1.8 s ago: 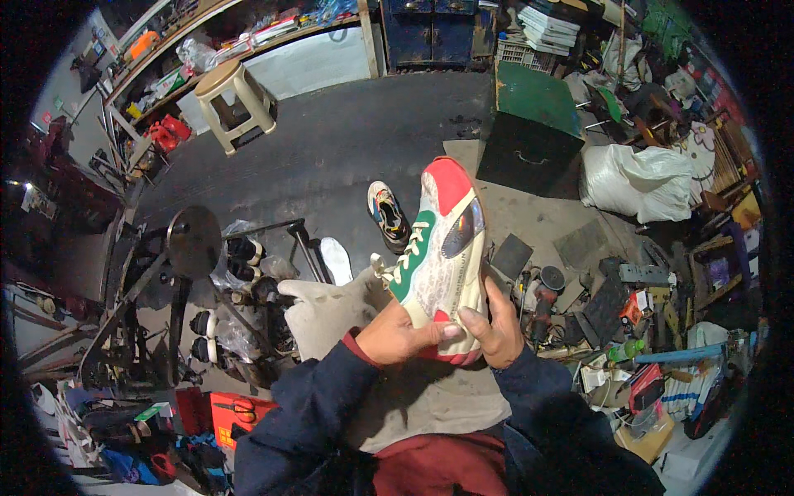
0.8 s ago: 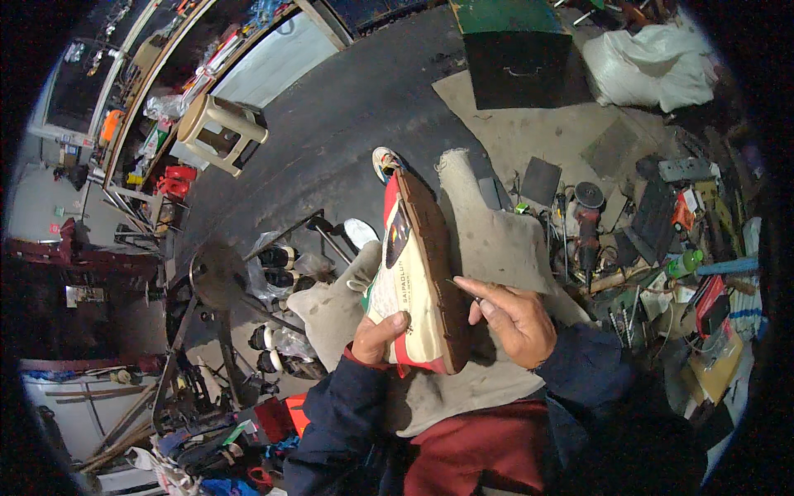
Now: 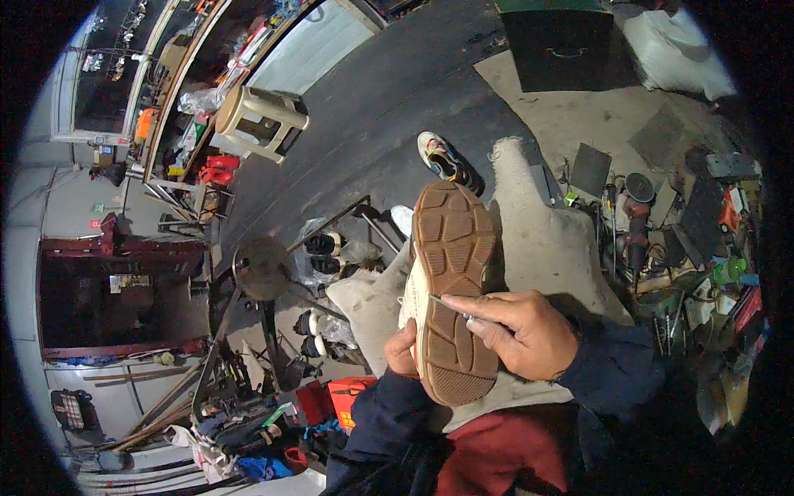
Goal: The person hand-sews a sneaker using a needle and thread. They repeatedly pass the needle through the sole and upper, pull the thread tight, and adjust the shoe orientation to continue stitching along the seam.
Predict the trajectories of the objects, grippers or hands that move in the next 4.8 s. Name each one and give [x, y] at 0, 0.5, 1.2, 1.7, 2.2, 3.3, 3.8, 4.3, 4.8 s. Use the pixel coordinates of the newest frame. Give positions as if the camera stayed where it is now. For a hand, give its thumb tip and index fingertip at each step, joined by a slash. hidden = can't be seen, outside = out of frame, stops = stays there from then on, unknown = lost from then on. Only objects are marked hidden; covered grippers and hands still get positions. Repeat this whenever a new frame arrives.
cream, red and green sneaker: [449, 291] [450, 292] [445, 332] [450, 330] [450, 326] [446, 355] [450, 358] [451, 360] [481, 326]
metal stitching awl: [462, 311] [477, 310] [495, 317] [501, 313] [500, 303] [497, 316] [508, 315] [504, 321] [508, 301]
left hand: [408, 322]/[441, 291] [419, 324]/[438, 289] [438, 365]/[444, 319] [448, 368]/[456, 317] [454, 358]/[465, 301] [452, 389]/[462, 335] [446, 379]/[466, 334] [452, 392]/[465, 338] [484, 374]/[496, 342]
right hand: [477, 326]/[452, 298] [489, 322]/[464, 293] [498, 326]/[482, 294] [509, 324]/[495, 292] [505, 310]/[491, 280] [512, 320]/[487, 313] [520, 320]/[497, 307] [515, 327]/[497, 317] [516, 304]/[511, 301]

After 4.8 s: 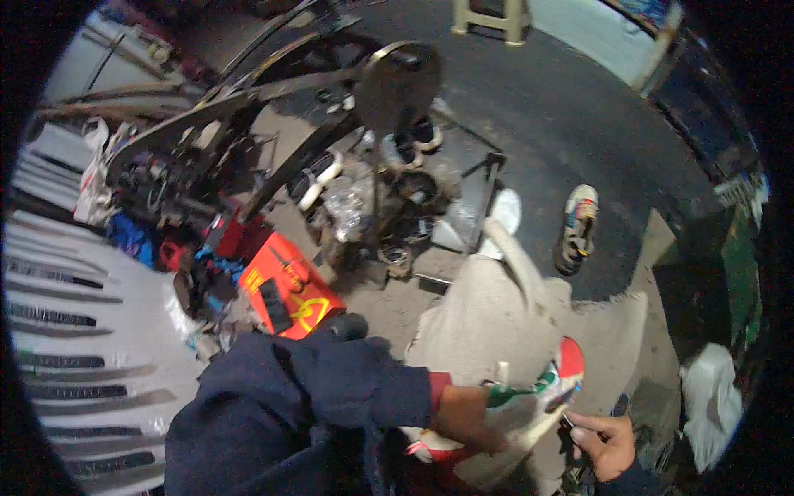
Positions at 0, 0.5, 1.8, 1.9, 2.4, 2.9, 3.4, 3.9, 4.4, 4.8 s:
cream, red and green sneaker: [527, 409] [545, 405] [591, 374] [598, 371] [600, 387] [596, 409] [585, 409] [598, 412] [598, 397] [594, 389]
spool of orange thread: hidden hidden hidden hidden hidden hidden hidden hidden [285, 362] [253, 342]
left hand: [497, 449]/[518, 428] [506, 460]/[538, 431] [343, 407]/[343, 410] [342, 406]/[343, 407] [300, 375]/[298, 372] [295, 377]/[293, 376] [289, 373]/[286, 372] [288, 375]/[288, 371] [276, 369]/[270, 361] [231, 349]/[231, 350]
right hand: [575, 434]/[569, 422] [573, 414]/[574, 415] [635, 398]/[633, 389] [640, 394]/[637, 382] [640, 411]/[644, 393] [640, 427]/[646, 411] [635, 427]/[634, 417] [645, 423]/[652, 408] [647, 417]/[654, 398] [645, 411]/[648, 396]

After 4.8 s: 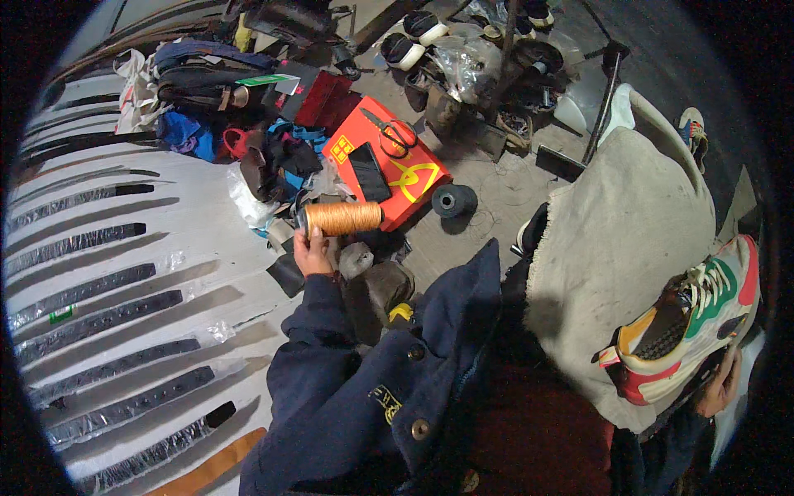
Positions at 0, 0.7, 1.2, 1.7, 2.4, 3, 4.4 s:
cream, red and green sneaker: [686, 322] [667, 343] [690, 316] stops
spool of orange thread: [341, 218] hidden [630, 160] [529, 172] [533, 208] [543, 189] hidden

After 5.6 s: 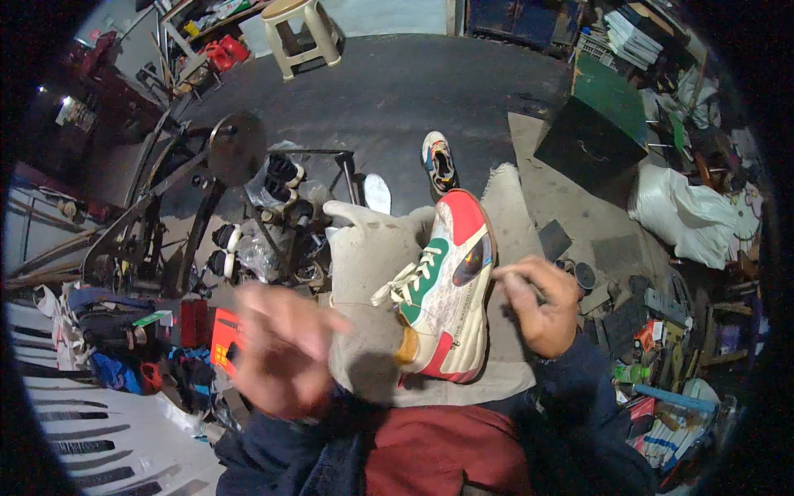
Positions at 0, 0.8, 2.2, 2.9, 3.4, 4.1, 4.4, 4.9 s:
cream, red and green sneaker: [447, 288] [456, 286] [475, 260] [459, 258] [458, 256] [459, 262] [446, 261] [453, 261]
metal stitching awl: [527, 285] [520, 289] hidden hidden [537, 265] [529, 266] [525, 267] hidden
left hand: [246, 327]/[268, 338] [453, 334]/[462, 302] [467, 278]/[481, 263] [446, 274]/[471, 263] [438, 275]/[460, 254] [458, 318]/[466, 276] [446, 298]/[455, 264] [446, 294]/[459, 264]
right hand: [518, 280]/[510, 275] [517, 288]/[511, 279] [526, 255]/[533, 250] [513, 261]/[518, 251] [520, 266]/[549, 267] [585, 318]/[587, 314] [504, 255]/[500, 257] [565, 227]/[566, 251]

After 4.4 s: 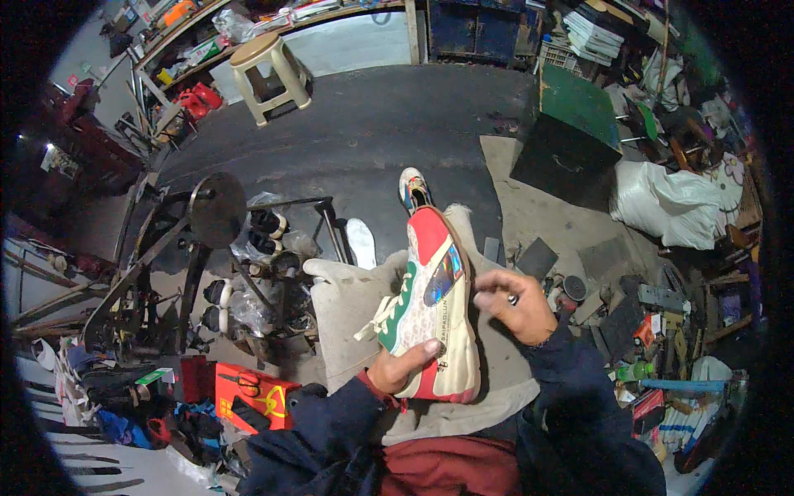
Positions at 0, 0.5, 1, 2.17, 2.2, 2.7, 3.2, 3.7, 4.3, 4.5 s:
cream, red and green sneaker: [432, 308] [439, 306] [441, 306] [441, 308] [442, 308] [445, 310] [417, 272] [446, 311] [473, 340] [475, 335]
metal stitching awl: [511, 299] hidden hidden hidden hidden [519, 353] hidden hidden hidden hidden
left hand: [435, 346]/[441, 310] [434, 343]/[444, 309] [439, 345]/[449, 308] [432, 327]/[442, 300] [432, 328]/[442, 299] [437, 331]/[445, 299] [398, 277]/[420, 257] [396, 337]/[416, 312] [440, 407]/[454, 359] [449, 401]/[459, 363]
right hand: [487, 296]/[484, 296] [545, 259]/[548, 281] [648, 312]/[643, 317] [505, 298]/[500, 304] [505, 298]/[501, 305] [524, 325]/[515, 332] [486, 389]/[477, 389] [495, 316]/[488, 318] [528, 213]/[525, 229] [534, 215]/[531, 229]

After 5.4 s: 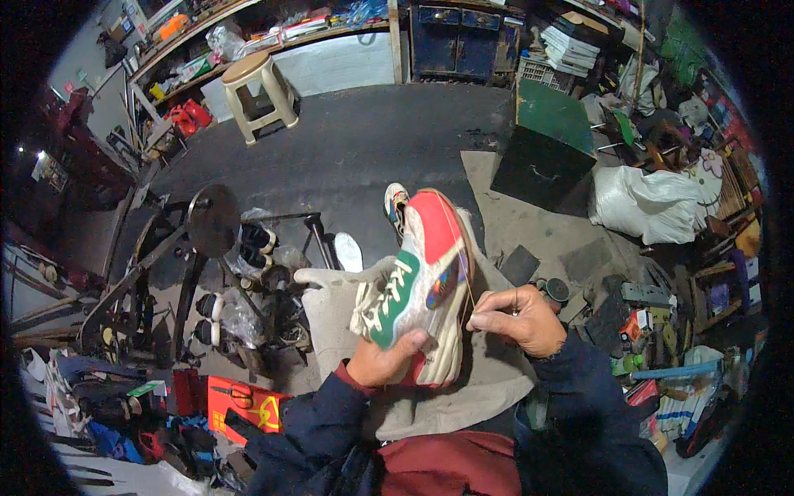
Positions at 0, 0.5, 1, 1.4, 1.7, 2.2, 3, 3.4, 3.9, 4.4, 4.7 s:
cream, red and green sneaker: [422, 288] [390, 283] [382, 284] [381, 285] [381, 283] [377, 284] [381, 284] [382, 284] [385, 283] [423, 317] [387, 289]
metal stitching awl: hidden [473, 355] [466, 381] [465, 384] [465, 383] [466, 384] [469, 388] [470, 390] [488, 375] [650, 281] hidden
left hand: [422, 335]/[418, 298] [372, 301]/[388, 279] [353, 288]/[383, 272] [353, 288]/[381, 272] [353, 286]/[381, 270] [348, 288]/[378, 270] [352, 288]/[381, 273] [376, 304]/[382, 274] [380, 304]/[384, 276] [404, 347]/[416, 309] [376, 309]/[395, 289]
right hand: [474, 320]/[471, 326] [449, 336]/[443, 341] [446, 368]/[439, 366] [440, 372]/[434, 369] [442, 372]/[434, 372] [440, 374]/[432, 374] [442, 374]/[440, 375] [443, 375]/[441, 376] [474, 345]/[470, 346] [685, 260]/[685, 253] [694, 281]/[688, 273]

